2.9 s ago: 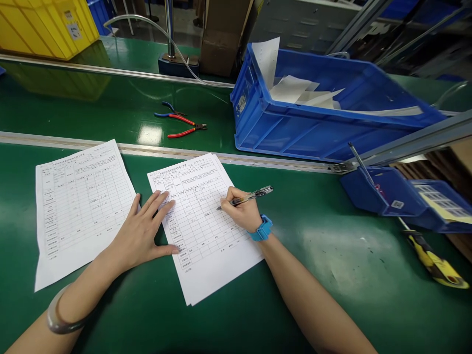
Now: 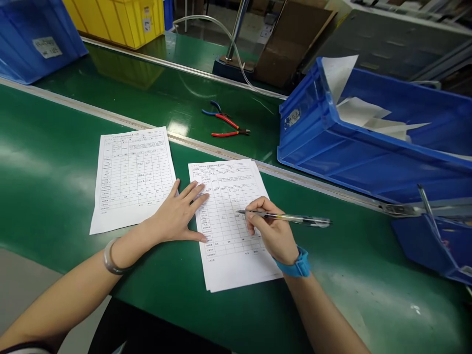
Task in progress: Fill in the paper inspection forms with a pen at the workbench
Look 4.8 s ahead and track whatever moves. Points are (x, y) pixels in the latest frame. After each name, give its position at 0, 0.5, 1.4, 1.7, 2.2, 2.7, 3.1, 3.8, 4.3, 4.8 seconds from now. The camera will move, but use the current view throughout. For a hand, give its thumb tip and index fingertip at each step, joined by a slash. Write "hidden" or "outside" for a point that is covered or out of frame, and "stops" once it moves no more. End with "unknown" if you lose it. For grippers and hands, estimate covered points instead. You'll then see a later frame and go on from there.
black and clear pen: (284, 217) (262, 221) (259, 225) (258, 225) (258, 225) (259, 225) (282, 216) (274, 220) (274, 219) (278, 219)
right hand: (246, 211)/(249, 214) (231, 219)/(241, 227) (229, 219)/(241, 229) (228, 220)/(241, 230) (229, 219)/(241, 230) (230, 220)/(243, 230) (250, 212)/(261, 224) (246, 215)/(259, 227) (246, 216)/(260, 226) (249, 215)/(262, 225)

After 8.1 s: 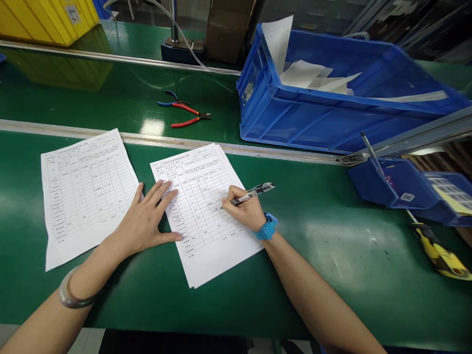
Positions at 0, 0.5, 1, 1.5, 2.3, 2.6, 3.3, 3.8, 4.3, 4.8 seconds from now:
black and clear pen: (248, 197) (254, 194) (253, 194) (265, 187) (277, 218) (319, 243) (252, 195) (263, 177) (227, 194) (219, 193)
white paper inspection form: hidden hidden hidden (207, 214) (223, 206) (223, 193) (86, 195) (81, 194) stops
white paper inspection form: hidden hidden hidden hidden hidden (282, 179) (210, 199) (201, 202) stops
right hand: (224, 200)/(237, 205) (228, 198)/(240, 204) (228, 197)/(240, 203) (239, 182)/(240, 188) (254, 206)/(270, 198) (281, 227)/(308, 221) (245, 180)/(253, 178) (227, 169)/(227, 169) (203, 192)/(209, 194) (196, 194)/(207, 200)

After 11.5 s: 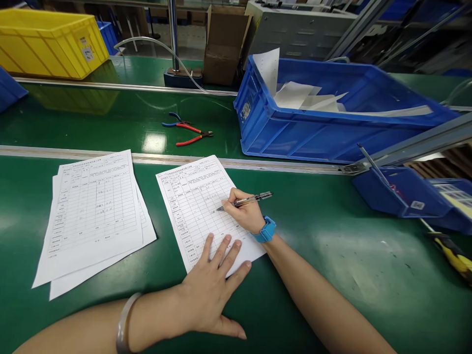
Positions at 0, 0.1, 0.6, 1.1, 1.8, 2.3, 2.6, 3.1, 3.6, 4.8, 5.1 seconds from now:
black and clear pen: (245, 202) (244, 202) (244, 202) (251, 198) (250, 198) (249, 200) (249, 199) (250, 198) (250, 198) (268, 198) (237, 211)
right hand: (223, 200)/(235, 208) (222, 201)/(235, 208) (223, 201)/(235, 209) (228, 197)/(241, 205) (228, 198)/(239, 205) (227, 199)/(239, 207) (229, 198)/(240, 205) (229, 199)/(241, 206) (230, 198)/(242, 204) (232, 199)/(234, 200) (212, 217)/(217, 221)

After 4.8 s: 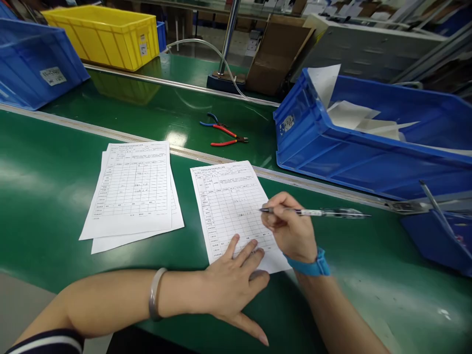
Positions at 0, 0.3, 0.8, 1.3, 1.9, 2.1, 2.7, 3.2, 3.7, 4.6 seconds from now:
black and clear pen: (313, 212) (269, 219) (264, 224) (265, 225) (283, 217) (284, 218) (278, 220) (279, 219) stops
right hand: (269, 206)/(271, 207) (241, 219)/(246, 224) (235, 219)/(246, 228) (236, 219)/(247, 229) (253, 211)/(264, 222) (257, 212)/(267, 223) (251, 214)/(263, 224) (252, 215)/(265, 224) stops

